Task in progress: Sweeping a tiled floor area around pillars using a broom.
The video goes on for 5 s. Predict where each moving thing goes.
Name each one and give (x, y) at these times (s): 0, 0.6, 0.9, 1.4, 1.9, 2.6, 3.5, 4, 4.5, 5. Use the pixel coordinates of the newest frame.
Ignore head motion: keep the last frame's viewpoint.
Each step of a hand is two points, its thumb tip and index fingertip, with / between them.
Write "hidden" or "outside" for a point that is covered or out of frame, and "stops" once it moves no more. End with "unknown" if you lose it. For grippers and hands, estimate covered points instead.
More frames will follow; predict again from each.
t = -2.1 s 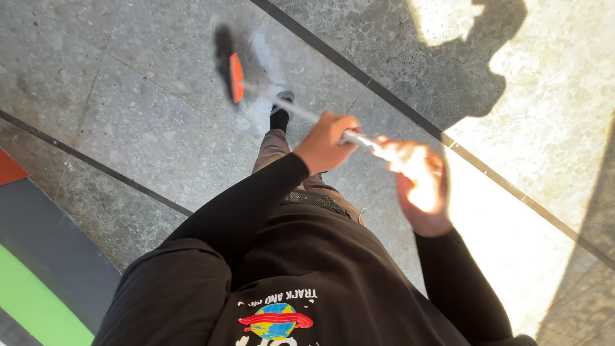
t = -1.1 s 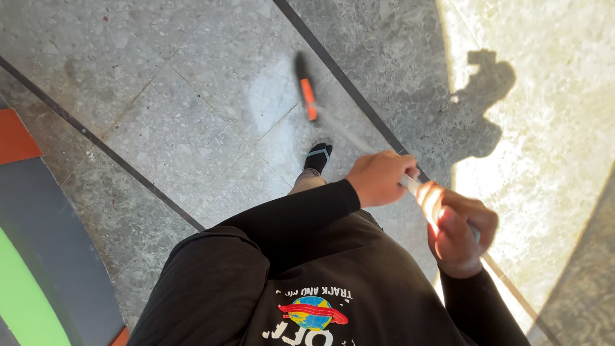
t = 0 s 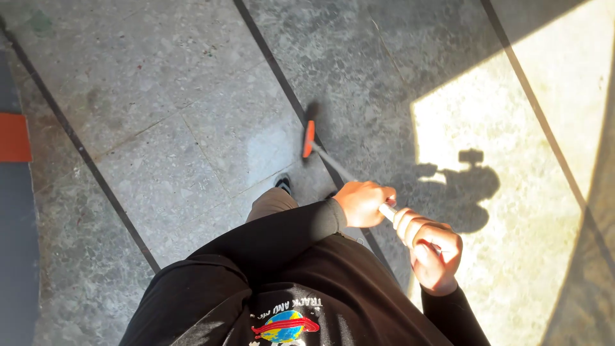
broom with white handle, orange head and black bristles: (336, 166) (130, 96) (88, 36) outside outside outside outside (283, 42) (165, 32) (173, 73)
left hand: (382, 212)/(389, 207) (198, 94)/(193, 102) (183, 46)/(171, 35) (109, 3)/(106, 11) outside/(172, 4) (264, 28)/(265, 38) (349, 46)/(345, 56) (370, 52)/(367, 61) (312, 58)/(314, 66) (227, 54)/(232, 61)
right hand: (408, 240)/(425, 252) (271, 70)/(268, 65) (238, 53)/(231, 50) outside outside outside outside outside/(276, 2) outside/(182, 6) (146, 21)/(163, 37)

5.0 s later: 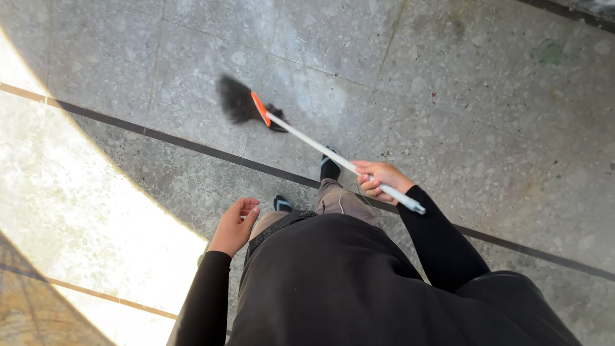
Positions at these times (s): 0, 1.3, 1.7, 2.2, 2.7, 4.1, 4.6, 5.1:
broom with white handle, orange head and black bristles: (317, 146) (396, 130) (392, 191) (352, 237) (339, 264) (394, 258) (338, 265) (303, 240)
left hand: (257, 208)/(257, 204) (278, 193)/(278, 190) (246, 239)/(247, 235) (225, 282)/(227, 273) (254, 294)/(255, 286) (384, 280)/(380, 271) (323, 286)/(327, 285) (297, 267)/(298, 256)
right hand: (361, 170)/(350, 165) (411, 189)/(411, 174) (385, 219)/(385, 216) (374, 284)/(372, 265) (352, 303)/(351, 282) outside (461, 342)/(455, 335) (454, 308)/(449, 302)

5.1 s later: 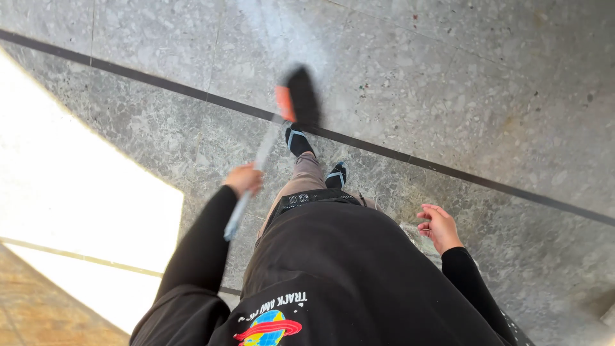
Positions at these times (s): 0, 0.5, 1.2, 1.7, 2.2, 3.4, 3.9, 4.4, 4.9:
broom with white handle, orange head and black bristles: (265, 147) (199, 125) (233, 99) (439, 35) (336, 17) outside outside outside outside
left hand: (259, 175)/(261, 166) (189, 159)/(197, 148) (247, 135)/(238, 128) (417, 58)/(418, 57) (332, 40)/(335, 45) outside outside outside outside
right hand: (428, 211)/(422, 207) (397, 178)/(391, 175) (474, 134)/(465, 134) (535, 132)/(526, 133) (527, 160)/(521, 163) outside outside outside outside

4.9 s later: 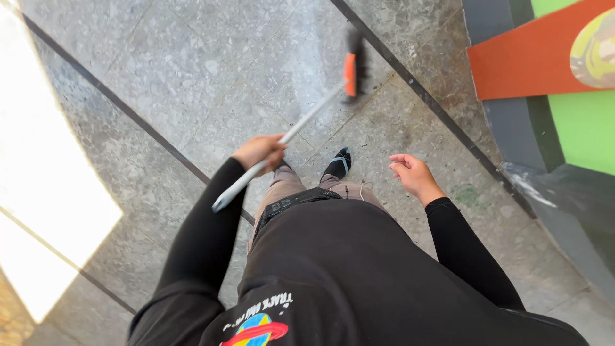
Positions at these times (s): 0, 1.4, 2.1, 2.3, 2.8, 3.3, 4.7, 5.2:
broom with white handle, orange head and black bristles: (298, 127) (127, 186) (101, 31) outside outside outside outside outside
left hand: (281, 147)/(289, 139) (143, 210)/(145, 206) (129, 78)/(137, 71) (126, 22)/(130, 14) (113, 111)/(120, 107) (44, 106)/(55, 101) outside outside
right hand: (392, 166)/(391, 160) (275, 141)/(277, 140) (123, 54)/(129, 69) outside (259, 13)/(258, 15) outside outside outside

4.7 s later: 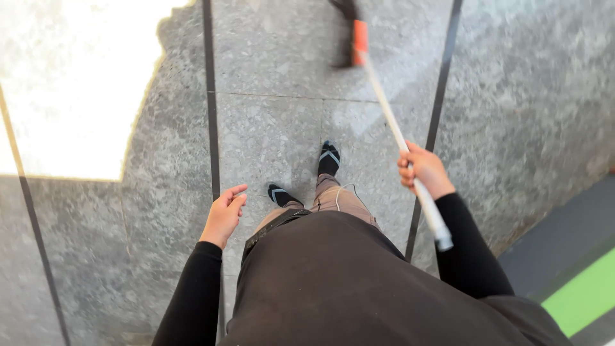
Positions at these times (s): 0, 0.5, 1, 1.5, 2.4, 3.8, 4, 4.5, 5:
broom with white handle, orange head and black bristles: (388, 113) (304, 134) (164, 72) (154, 72) outside outside outside (18, 44) (56, 93)
left hand: (243, 197)/(246, 187) (213, 223)/(217, 214) (141, 220)/(147, 212) (120, 222)/(129, 214) (56, 49)/(61, 41) (76, 146)/(82, 138) (86, 162)/(90, 154) (91, 191)/(98, 184) (103, 198)/(108, 192)
right hand: (401, 156)/(395, 144) (309, 148)/(312, 151) (191, 85)/(190, 90) (166, 72)/(168, 73) outside outside outside (53, 39)/(59, 37) (48, 59)/(66, 67)

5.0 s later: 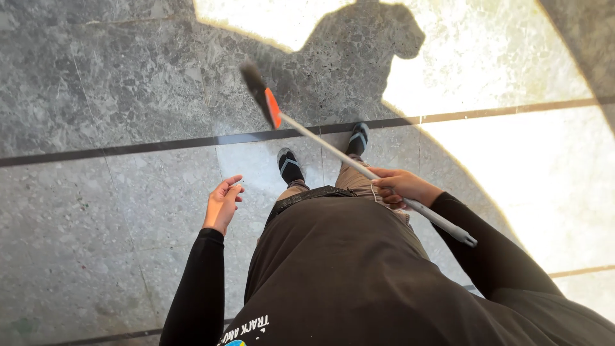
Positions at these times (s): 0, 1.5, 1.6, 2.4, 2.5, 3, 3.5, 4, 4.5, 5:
broom with white handle, orange head and black bristles: (341, 156) (375, 46) (340, 76) outside (427, 7) (439, 79) outside (559, 65) outside outside
left hand: (238, 187)/(242, 178) (314, 180)/(310, 174) (304, 176)/(301, 170) (252, 149)/(255, 143) (253, 141)/(256, 135) (241, 117)/(244, 113) (283, 49)/(283, 48) outside outside outside
right hand: (376, 182)/(365, 167) (431, 38)/(409, 44) (387, 64)/(372, 70) outside (467, 27)/(454, 23) (466, 87)/(458, 87) (526, 37)/(530, 28) (543, 77)/(548, 75) outside outside

